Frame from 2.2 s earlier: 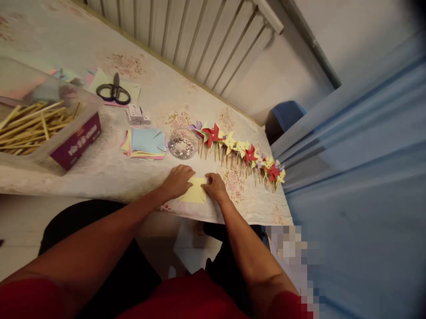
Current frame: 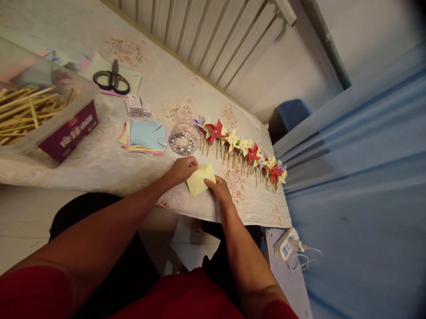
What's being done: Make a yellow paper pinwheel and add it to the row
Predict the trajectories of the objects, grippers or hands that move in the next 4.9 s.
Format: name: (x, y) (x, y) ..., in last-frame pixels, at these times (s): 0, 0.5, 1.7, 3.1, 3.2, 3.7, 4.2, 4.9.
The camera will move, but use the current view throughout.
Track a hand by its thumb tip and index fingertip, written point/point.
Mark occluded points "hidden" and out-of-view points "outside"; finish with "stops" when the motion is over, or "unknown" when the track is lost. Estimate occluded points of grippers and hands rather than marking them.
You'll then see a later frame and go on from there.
yellow pinwheel paper: (201, 180) (205, 175) (212, 174) stops
left hand: (198, 168)/(196, 169) (199, 157)/(199, 158) (204, 177)/(204, 178) (206, 174)/(205, 175) (206, 173)/(205, 175) (207, 173)/(205, 175) (206, 173)/(205, 173) (211, 175)/(211, 170)
right hand: (205, 180)/(203, 179) (208, 177)/(207, 176) (214, 176)/(213, 174) (212, 178)/(211, 175) (212, 178)/(211, 175) (212, 176)/(212, 174) stops

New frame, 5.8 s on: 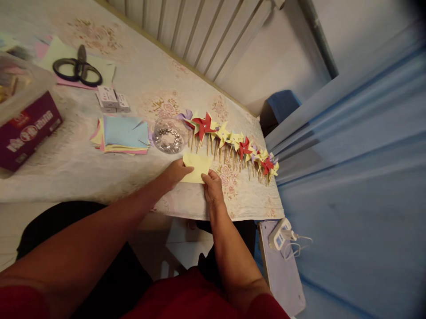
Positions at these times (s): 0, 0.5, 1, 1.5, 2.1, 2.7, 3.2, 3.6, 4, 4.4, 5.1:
yellow pinwheel paper: (196, 168) (195, 168) (197, 169) (198, 167) (198, 168) (198, 168) (197, 168) (198, 168) (200, 171) (200, 180) (200, 178)
left hand: (197, 169)/(198, 164) (196, 170)/(197, 164) (197, 172)/(198, 166) (197, 173)/(199, 169) (197, 174)/(199, 170) (197, 173)/(199, 168) (196, 173)/(199, 168) (196, 173)/(198, 168) (198, 175)/(201, 171) (197, 185)/(202, 183) (200, 178)/(201, 178)
right hand: (201, 175)/(202, 170) (203, 177)/(208, 174) (199, 181)/(201, 176) (200, 179)/(201, 179) (200, 175)/(200, 178) (199, 175)/(200, 179) (199, 175)/(199, 178) (199, 175)/(198, 177) (215, 171)/(217, 166) (203, 180)/(204, 180) (202, 178)/(200, 178)

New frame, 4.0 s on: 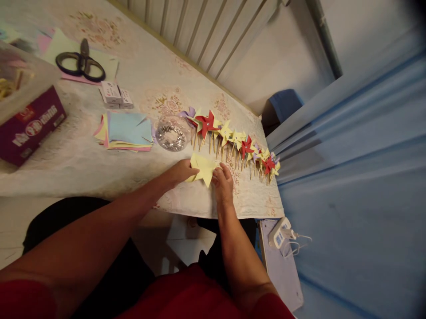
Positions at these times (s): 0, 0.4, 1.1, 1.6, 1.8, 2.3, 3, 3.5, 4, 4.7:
left hand: (200, 173)/(204, 169) (200, 183)/(205, 181) (203, 176)/(203, 176) (204, 173)/(206, 169) (203, 170)/(204, 166) (201, 169)/(204, 165) (200, 170)/(202, 167) (201, 172)/(202, 170) stops
right hand: (218, 169)/(219, 164) (206, 178)/(207, 178) (204, 176)/(202, 175) (204, 168)/(204, 168) (202, 168)/(202, 167) (201, 169)/(201, 167) (208, 178)/(208, 172) (206, 183)/(197, 180) (202, 180)/(199, 182) (203, 175)/(204, 181)

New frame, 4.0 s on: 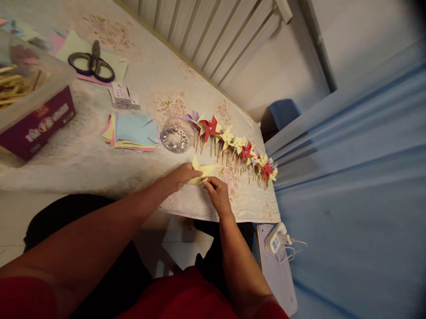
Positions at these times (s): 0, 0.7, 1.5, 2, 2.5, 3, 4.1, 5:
right hand: (204, 182)/(202, 184) (205, 178)/(206, 183) (204, 177)/(205, 183) (203, 176)/(204, 183) (217, 175)/(220, 174) (211, 177)/(211, 168) (210, 172)/(210, 174) (209, 176)/(209, 173)

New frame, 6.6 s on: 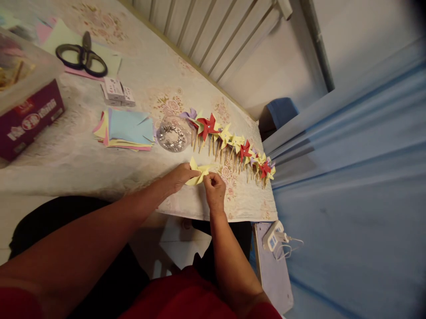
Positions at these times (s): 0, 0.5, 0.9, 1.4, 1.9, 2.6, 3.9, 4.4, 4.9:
right hand: (207, 177)/(205, 181) (206, 178)/(205, 183) (205, 178)/(204, 184) (205, 176)/(205, 178) (203, 178)/(203, 181) (201, 179)/(201, 182) (173, 132)/(172, 133) (172, 133)/(170, 132) (210, 141)/(209, 141)

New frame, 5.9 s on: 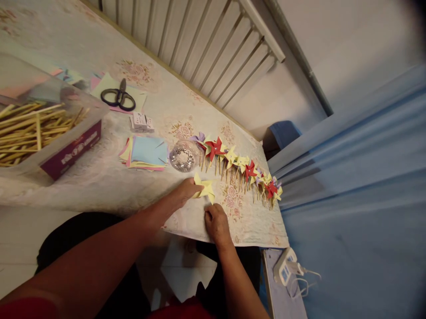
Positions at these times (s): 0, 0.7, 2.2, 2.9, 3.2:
small metal thumbtack: hidden hidden (216, 210) (208, 190) (208, 191)
right hand: (210, 212)/(204, 213) (212, 210)/(206, 212) (214, 211)/(212, 214) (212, 192)/(209, 193) (212, 192)/(208, 193)

